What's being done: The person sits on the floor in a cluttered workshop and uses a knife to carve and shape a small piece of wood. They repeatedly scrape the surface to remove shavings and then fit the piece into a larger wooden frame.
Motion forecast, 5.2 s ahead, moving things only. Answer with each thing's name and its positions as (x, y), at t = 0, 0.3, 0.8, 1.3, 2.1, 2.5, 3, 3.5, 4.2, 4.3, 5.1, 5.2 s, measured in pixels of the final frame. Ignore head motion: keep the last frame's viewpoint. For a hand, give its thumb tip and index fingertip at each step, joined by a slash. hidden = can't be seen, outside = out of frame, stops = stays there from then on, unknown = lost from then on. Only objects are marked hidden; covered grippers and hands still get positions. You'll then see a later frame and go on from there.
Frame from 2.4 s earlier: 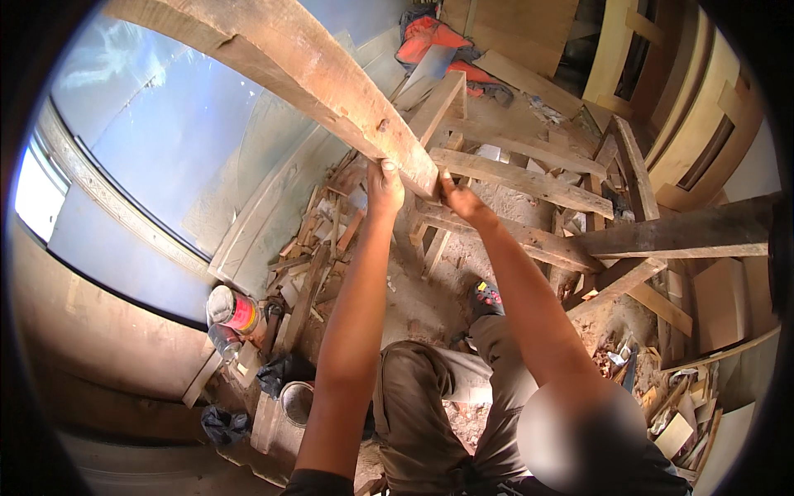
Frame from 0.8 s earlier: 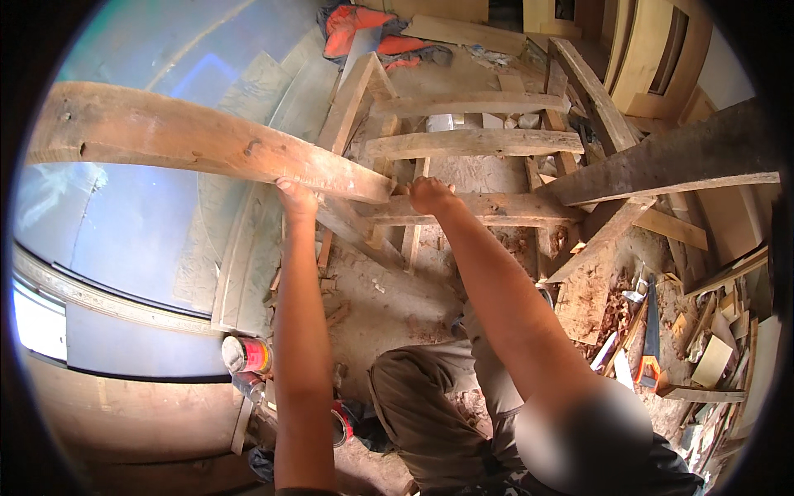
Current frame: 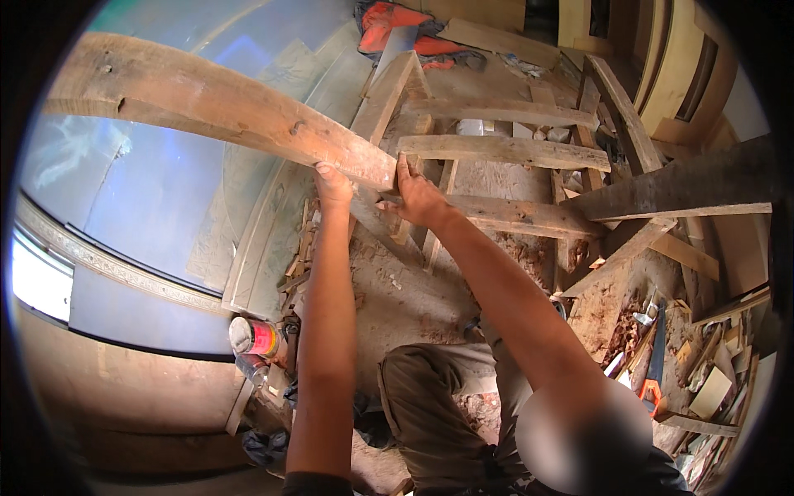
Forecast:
long wooden beam: (254, 114) (256, 117) (256, 118) (289, 107) (289, 80) (286, 93) (277, 124) (306, 134) (341, 111) (341, 114) (325, 114) (329, 111)
left hand: (313, 171)/(324, 137) (320, 169)/(330, 140) (315, 177)/(332, 139) (310, 170)/(329, 144) (336, 127)/(316, 105) (335, 120)/(321, 106) (311, 125)/(310, 124) (316, 137)/(290, 129) (389, 408)/(386, 410) (394, 413)/(388, 411) (392, 409)/(382, 408) (394, 406)/(380, 403)
right hand: (381, 207)/(408, 152) (388, 194)/(410, 151) (374, 195)/(385, 144) (370, 184)/(379, 137) (387, 189)/(392, 135) (428, 218)/(442, 187) (526, 242)/(520, 248) (339, 223)/(354, 159) (329, 158)/(376, 126) (331, 154)/(377, 122) (325, 165)/(365, 122) (332, 164)/(367, 123)

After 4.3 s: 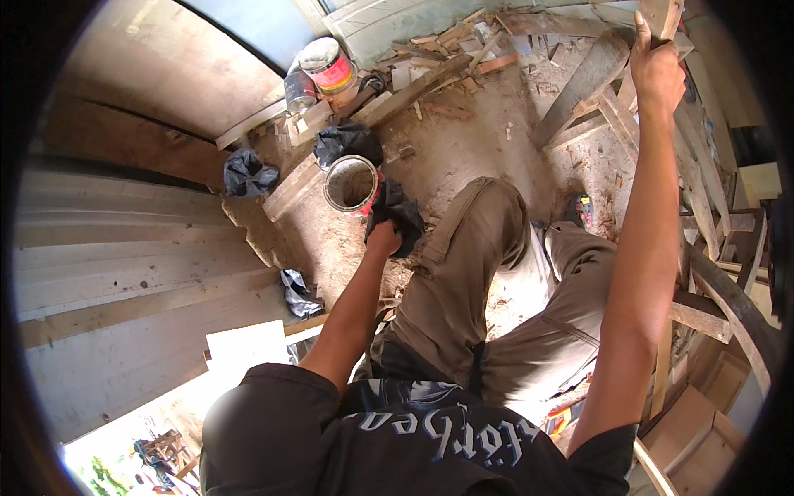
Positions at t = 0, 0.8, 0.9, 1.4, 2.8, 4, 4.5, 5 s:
left hand: (399, 233)/(393, 227) (393, 227)/(384, 219) (400, 227)/(388, 214) (383, 208)/(383, 209) (613, 55)/(607, 51) (634, 67)/(637, 49) (633, 69)/(623, 33) (632, 67)/(619, 45)
right hand: (632, 21)/(664, 49) (636, 23)/(672, 43) (640, 29)/(673, 46) (635, 27)/(669, 47) (637, 24)/(672, 48) (641, 27)/(672, 51) (643, 28)/(673, 51) (647, 33)/(670, 53)

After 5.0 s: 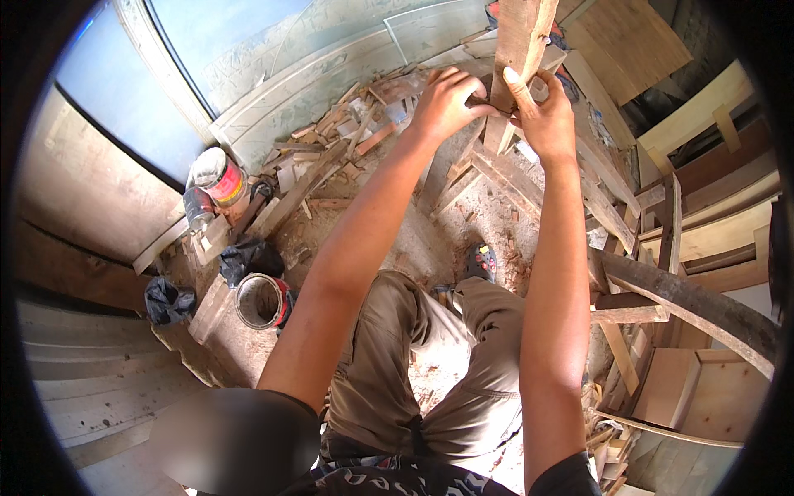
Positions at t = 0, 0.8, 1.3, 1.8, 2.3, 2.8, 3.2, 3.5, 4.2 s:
long wooden beam: (521, 43) (517, 40) (519, 24) (500, 20) (531, 40) (522, 64) (516, 49) (522, 53) (510, 21)
left hand: (494, 113)/(477, 95) (444, 127)/(438, 121) (398, 266)/(399, 267) (367, 228)/(366, 235) (304, 331)/(309, 337) (314, 257)/(319, 268) (469, 28)/(432, 10) outside outside
right hand: (502, 75)/(533, 81) (496, 78)/(535, 76) (500, 74)/(534, 68) (488, 71)/(518, 75) (505, 64)/(529, 62) (507, 74)/(539, 72) (497, 71)/(531, 71) (494, 73)/(533, 69) (515, 154)/(528, 158)

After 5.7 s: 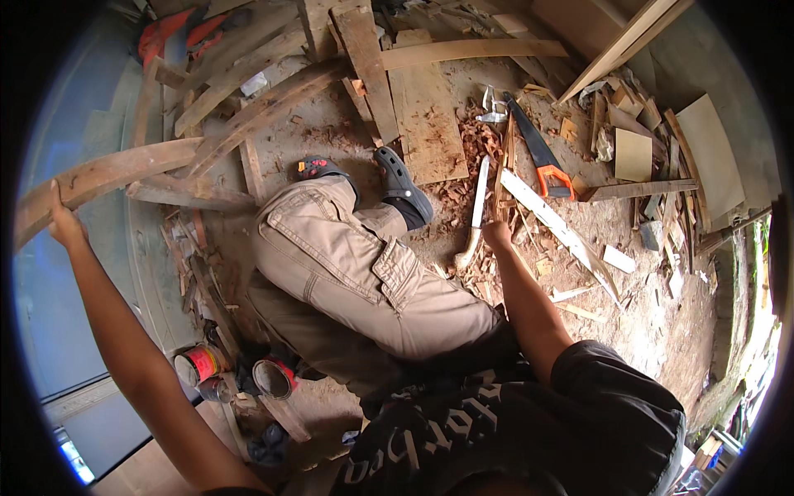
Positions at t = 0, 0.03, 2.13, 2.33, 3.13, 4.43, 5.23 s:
long wooden beam: (99, 176) (95, 182) hidden (103, 189) (101, 269) (101, 233) (78, 268)
long knife with wooden handle: (476, 213) (476, 213) (322, 176) (323, 183) (316, 152) (190, 84) (155, 118)
right hand: (479, 219)/(484, 223) (481, 231)/(486, 234) (355, 190)/(354, 177) (356, 199)/(356, 187) (352, 178)/(370, 180) (203, 92)/(220, 97) (171, 83)/(183, 82)

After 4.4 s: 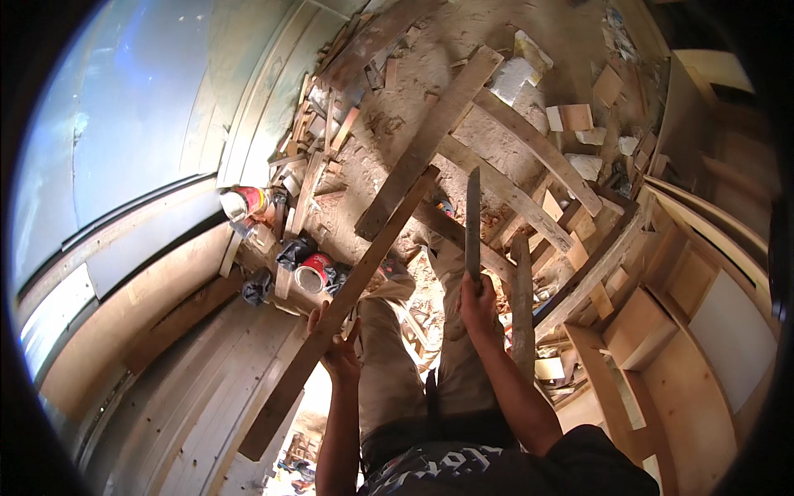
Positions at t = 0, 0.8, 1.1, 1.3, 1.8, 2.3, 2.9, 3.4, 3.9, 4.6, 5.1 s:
long wooden beam: (341, 304) (335, 350) (349, 356) (358, 362) (384, 370) (392, 372) (385, 378) (387, 375) (376, 376) (376, 373) (363, 369)
long knife with wooden handle: (473, 236) (434, 187) (401, 198) (387, 205) (389, 222) (414, 195) (422, 186) stops
left hand: (332, 334)/(316, 312) (343, 328)/(337, 325) (371, 331)/(353, 334) (386, 328)/(371, 329) (413, 331)/(391, 323) (412, 330)/(403, 319) (406, 327)/(402, 320) (413, 326)/(393, 321) (414, 331)/(375, 317) (408, 334)/(381, 324) (392, 330)/(374, 322)
right hand: (465, 276)/(466, 275) (470, 219)/(475, 216) (443, 202)/(447, 192) (423, 192)/(420, 185) (404, 191)/(409, 181) (429, 166)/(439, 153) (444, 157)/(449, 147) (437, 150)/(440, 138) (438, 153)/(432, 145) (438, 149)/(441, 134) (439, 156)/(444, 141)

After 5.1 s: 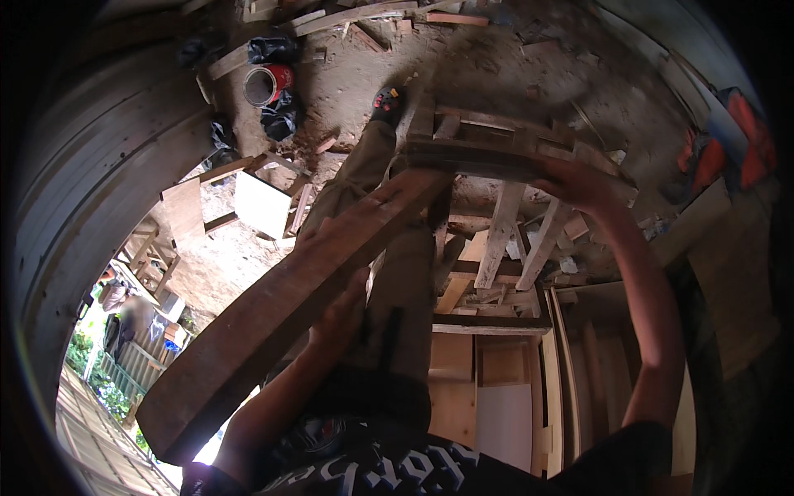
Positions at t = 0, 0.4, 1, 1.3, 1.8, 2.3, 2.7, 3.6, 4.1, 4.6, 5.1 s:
long wooden beam: (298, 291) (289, 273) (306, 277) (309, 272) (293, 243) (263, 236) (251, 240) (340, 229) (386, 224) (374, 219) (352, 216)
long knife with wooden handle: (486, 166) (543, 220) (514, 225) (512, 222) (508, 221) (452, 202) (478, 190) (532, 237) (582, 247) (569, 245) (544, 232)
left hand: (359, 273)/(347, 251) (345, 288)/(319, 244) (318, 289)/(302, 248) (319, 302)/(296, 249) (304, 281)/(293, 241) (209, 271)/(204, 234) (191, 261)/(192, 245) (194, 246)/(207, 219) (218, 246)/(253, 192) (198, 239)/(250, 192) (214, 237)/(232, 192)
right hand: (535, 184)/(545, 176) (576, 247)/(584, 252) (525, 260)/(527, 265) (525, 253)/(523, 257) (521, 250)/(517, 252) (455, 246)/(462, 246) (456, 243)/(458, 226) (516, 218)/(523, 219) (551, 239)/(559, 238) (537, 240)/(544, 240) (521, 228)/(518, 235)

